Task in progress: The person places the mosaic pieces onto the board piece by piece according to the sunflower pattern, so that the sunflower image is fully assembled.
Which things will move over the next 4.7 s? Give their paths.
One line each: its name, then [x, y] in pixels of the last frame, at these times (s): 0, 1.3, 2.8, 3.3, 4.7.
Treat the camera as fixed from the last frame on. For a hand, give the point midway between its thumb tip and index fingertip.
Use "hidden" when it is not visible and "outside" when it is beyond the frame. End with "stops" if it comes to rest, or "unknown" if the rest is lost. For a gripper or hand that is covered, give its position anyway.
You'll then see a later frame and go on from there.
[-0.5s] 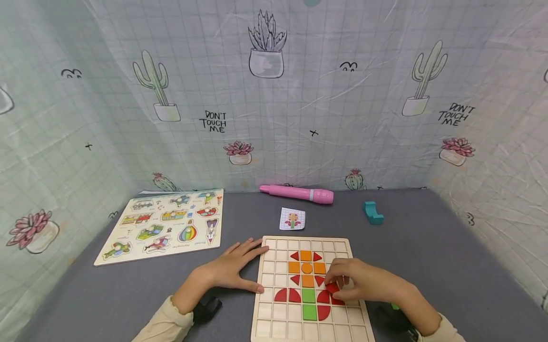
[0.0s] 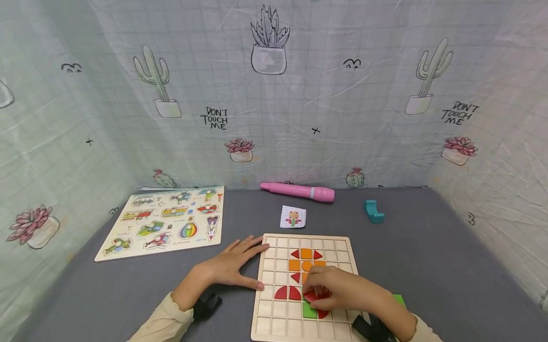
red quarter-circle mosaic piece: [312, 296] [295, 308] stops
green square mosaic piece: [399, 300] [399, 300] [399, 300] [399, 300] [376, 288]
right hand: [305, 305] [293, 316] [380, 301] [382, 297] [370, 293]

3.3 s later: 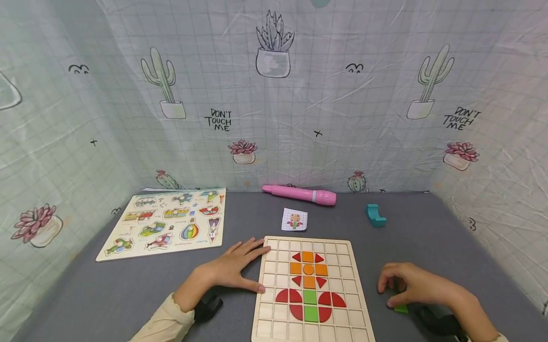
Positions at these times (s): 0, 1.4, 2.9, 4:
green square mosaic piece: [401, 307] [378, 291] [317, 325] [311, 331]
right hand: [384, 301] [372, 297] [309, 335] [305, 340]

